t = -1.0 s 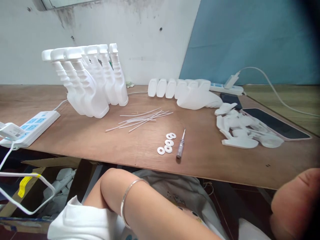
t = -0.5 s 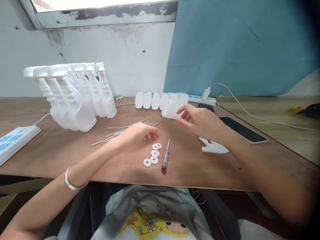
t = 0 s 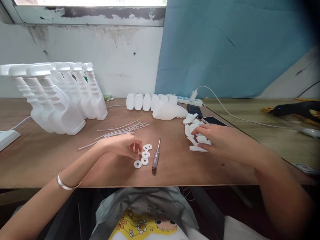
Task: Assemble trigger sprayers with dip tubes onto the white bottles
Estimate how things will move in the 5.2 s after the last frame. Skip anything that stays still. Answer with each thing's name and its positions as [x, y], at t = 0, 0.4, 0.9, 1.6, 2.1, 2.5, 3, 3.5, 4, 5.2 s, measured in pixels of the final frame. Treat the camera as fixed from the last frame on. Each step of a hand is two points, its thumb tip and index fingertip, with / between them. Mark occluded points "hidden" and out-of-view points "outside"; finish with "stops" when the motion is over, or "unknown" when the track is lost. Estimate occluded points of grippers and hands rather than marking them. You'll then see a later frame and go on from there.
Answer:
white ring gasket: [138, 164] [137, 161] [140, 137] [135, 134] hidden hidden hidden hidden hidden hidden
white trigger sprayer head: [199, 146] [199, 146] [191, 145] [135, 139] [135, 140] [136, 139] [139, 138] stops
thin white dip tube: hidden hidden hidden hidden hidden hidden hidden hidden [133, 111] [164, 96]
left hand: [139, 159]/[140, 153] [138, 167]/[136, 159] [141, 135]/[138, 133] [141, 133]/[136, 132] [140, 142]/[136, 138] [140, 139]/[137, 139] [141, 142]/[138, 136] [145, 145]/[142, 139] [145, 142]/[143, 138] [144, 141]/[141, 137]
right hand: [201, 141]/[197, 139] [199, 143]/[203, 139] [194, 145]/[196, 147] [135, 145]/[137, 129] [138, 142]/[142, 139] [141, 140]/[141, 139] [146, 129]/[145, 124] [151, 129]/[151, 131] [157, 121]/[153, 120] [143, 127]/[145, 132]

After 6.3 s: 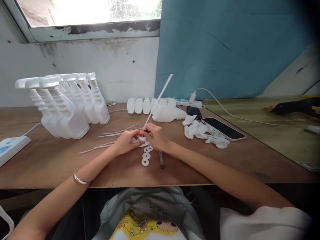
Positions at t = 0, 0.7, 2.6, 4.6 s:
white trigger sprayer head: [141, 140] [168, 119] [182, 113] [169, 127]
thin white dip tube: [158, 101] [136, 96] [147, 96] hidden
white plastic bottle: [131, 105] [131, 105] [91, 104] [122, 115]
left hand: [145, 142]/[141, 138] [130, 103]/[125, 99] [64, 105]/[75, 107] [93, 107]/[96, 102]
right hand: [142, 132]/[145, 135] [168, 114]/[167, 114] [180, 111]/[179, 108] [167, 113]/[159, 121]

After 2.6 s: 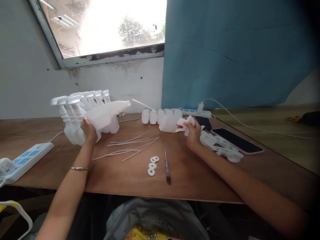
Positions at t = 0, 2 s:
white trigger sprayer head: [186, 125] [173, 138]
white plastic bottle: [104, 116] [130, 127]
left hand: [84, 118]/[91, 119] [107, 120]/[109, 115]
right hand: [184, 122]/[183, 120] [171, 125]/[164, 132]

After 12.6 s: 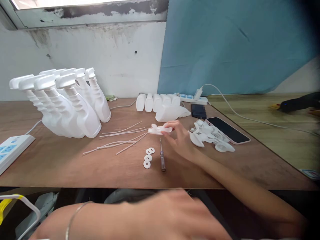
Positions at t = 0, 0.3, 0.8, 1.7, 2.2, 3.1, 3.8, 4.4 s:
white trigger sprayer head: [160, 129] [141, 138] [141, 147] [140, 153] [139, 153] [135, 155] stops
thin white dip tube: hidden hidden hidden hidden hidden [134, 127] [151, 109] [155, 111]
left hand: [182, 218]/[188, 215] [145, 161]/[144, 159] [139, 155]/[141, 155] [139, 159]/[142, 154] [139, 158]/[139, 154] [140, 158]/[135, 156] [140, 160]/[137, 159] [141, 160]/[139, 156]
right hand: [165, 131]/[166, 128] [143, 141]/[147, 134] [141, 150]/[144, 142] [142, 158]/[142, 155] [141, 157]/[141, 151] [155, 128]/[157, 130] [140, 144]/[144, 141] [139, 149]/[142, 146]

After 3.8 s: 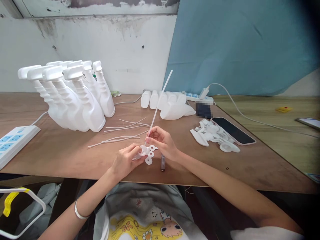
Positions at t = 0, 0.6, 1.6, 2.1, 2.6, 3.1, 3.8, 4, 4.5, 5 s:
white trigger sprayer head: [142, 152] [140, 153] [141, 155] [130, 133] [107, 113] [126, 111] [126, 118] [126, 118] [126, 119] [129, 120]
thin white dip tube: [159, 105] [163, 107] [147, 124] [118, 88] [82, 48] [144, 78] [149, 104] [149, 104] [148, 106] [143, 113]
white plastic bottle: [175, 111] [175, 111] [175, 111] [175, 111] [175, 111] [175, 111] [224, 72] [231, 73] [233, 77] [189, 97]
bunch of thin white dip tubes: [125, 133] [125, 133] [125, 133] [125, 133] [117, 139] [134, 141] stops
left hand: [145, 155]/[142, 154] [145, 155]/[144, 151] [145, 155]/[142, 152] [136, 136]/[127, 127] [114, 115]/[104, 109] [129, 113]/[123, 107] [128, 120]/[128, 115] [127, 121]/[128, 115] [126, 122]/[128, 117] [132, 123]/[132, 117]
right hand: [147, 139]/[150, 137] [145, 144]/[148, 142] [143, 145]/[144, 150] [146, 125]/[144, 120] [119, 144]/[117, 134] [160, 116]/[155, 107] [228, 75]/[252, 73] [252, 71]/[264, 77] [253, 76]/[257, 79] [205, 95]/[211, 94]

